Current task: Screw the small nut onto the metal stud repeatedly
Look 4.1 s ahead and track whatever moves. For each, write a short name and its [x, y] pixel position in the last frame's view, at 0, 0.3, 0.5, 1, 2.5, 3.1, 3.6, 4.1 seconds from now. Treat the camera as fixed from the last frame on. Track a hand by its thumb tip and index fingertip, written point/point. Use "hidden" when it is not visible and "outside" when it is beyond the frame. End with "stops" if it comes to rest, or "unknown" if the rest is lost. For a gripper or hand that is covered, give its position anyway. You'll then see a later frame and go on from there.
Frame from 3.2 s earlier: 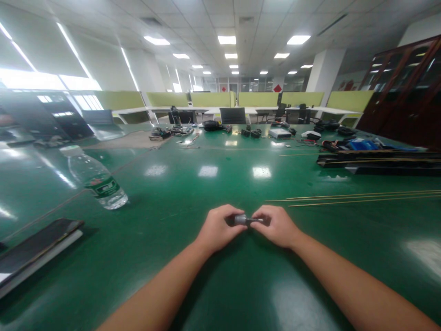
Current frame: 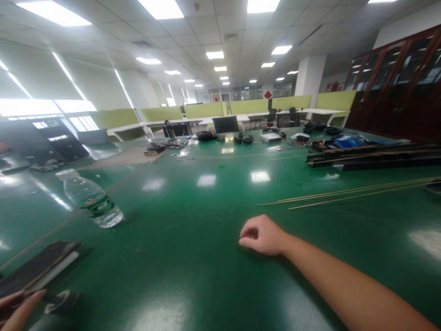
metal stud with cylindrical collar: [62, 301] [62, 301] [93, 277] [138, 241] [238, 223] [239, 227] stops
right hand: [241, 243]/[242, 243] [241, 244]/[242, 243] [241, 245]/[241, 243] [241, 246]/[238, 238] [247, 238]/[246, 235] [250, 232]/[242, 223] [248, 231]/[244, 227] [247, 232]/[244, 229]

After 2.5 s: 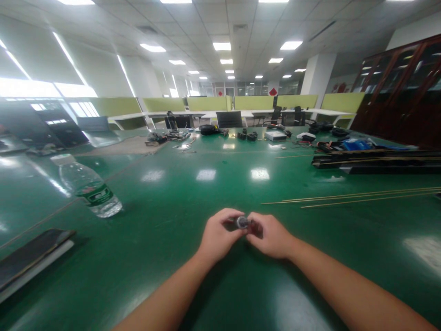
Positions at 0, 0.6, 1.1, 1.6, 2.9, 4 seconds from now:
metal stud with cylindrical collar: [242, 222] [242, 226] [240, 226] [240, 226] [238, 225] [228, 219]
left hand: [248, 230]/[245, 219] [243, 232]/[247, 223] [244, 231]/[244, 220] [244, 231]/[245, 222] [240, 230]/[243, 220] [233, 224]/[231, 212]
right hand: [250, 237]/[250, 234] [253, 231]/[246, 221] [252, 230]/[247, 226] [250, 231]/[247, 228] [250, 229]/[248, 228] [255, 221]/[254, 221]

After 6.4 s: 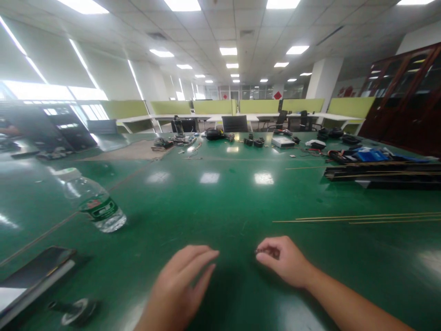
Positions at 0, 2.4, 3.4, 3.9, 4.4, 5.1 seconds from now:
metal stud with cylindrical collar: [77, 312] [175, 245] [252, 241] stops
small metal nut: [256, 251] hidden [271, 244] hidden hidden hidden
left hand: [209, 276]/[215, 258] [183, 250]/[180, 236] [252, 251]/[253, 240] [249, 248]/[254, 241] [257, 251]/[258, 239] [256, 250]/[256, 237]
right hand: [258, 257]/[257, 259] [258, 266]/[258, 268] [265, 257]/[258, 240] [264, 256]/[257, 240] [263, 253]/[259, 235] [261, 248]/[259, 245]

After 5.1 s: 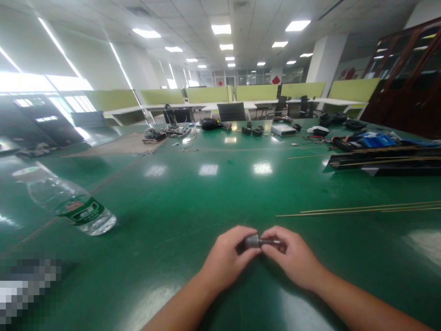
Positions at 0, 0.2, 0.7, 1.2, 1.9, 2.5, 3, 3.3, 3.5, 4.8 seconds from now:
metal stud with cylindrical collar: [254, 241] [252, 240] [249, 238] [246, 236] [244, 233] [193, 220] [117, 279] [64, 321] stops
small metal nut: hidden hidden [264, 238] [266, 236] [266, 233] [271, 232] hidden hidden hidden hidden
left hand: [258, 250]/[258, 236] [256, 249]/[256, 235] [253, 246]/[253, 231] [250, 244]/[251, 229] [246, 242]/[248, 226] [200, 228]/[194, 215] unknown
right hand: [264, 247]/[261, 244] [264, 245]/[260, 242] [264, 242]/[261, 240] [265, 240]/[263, 239] [267, 237]/[266, 237] [273, 226]/[275, 246] [265, 233]/[267, 249] [264, 238]/[266, 250] [263, 243]/[265, 251] [261, 261]/[257, 256]

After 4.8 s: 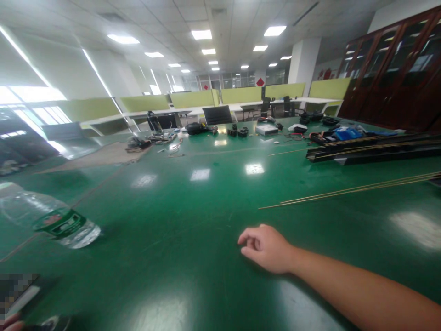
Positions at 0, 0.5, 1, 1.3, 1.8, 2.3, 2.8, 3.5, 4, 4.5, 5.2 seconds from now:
metal stud with cylindrical collar: [52, 324] [113, 280] [157, 249] [229, 232] [235, 240] [235, 242] [238, 242] [233, 241] [229, 240] [226, 238] [222, 237]
right hand: [244, 252]/[240, 248] [243, 253]/[240, 249] [244, 252]/[240, 247] [252, 236]/[247, 227] [252, 247]/[243, 235] [249, 249]/[242, 239] [249, 246]/[244, 244] [246, 244]/[246, 241] [247, 243]/[246, 240] [247, 241]/[247, 239] [248, 236]/[250, 237]

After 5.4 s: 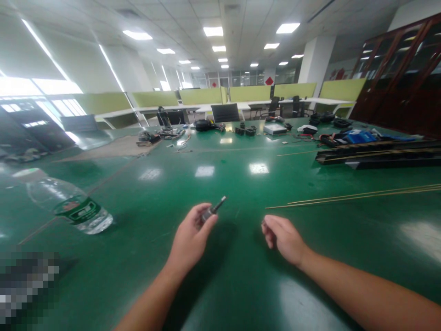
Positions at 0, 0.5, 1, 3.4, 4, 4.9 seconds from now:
metal stud with cylindrical collar: [209, 212] [160, 245] [62, 310] hidden [244, 233] [234, 231]
right hand: [265, 216]/[264, 234] [259, 221]/[261, 239] [252, 235]/[257, 243] [248, 255]/[254, 257] [258, 252]/[259, 248] [255, 246]/[251, 233]

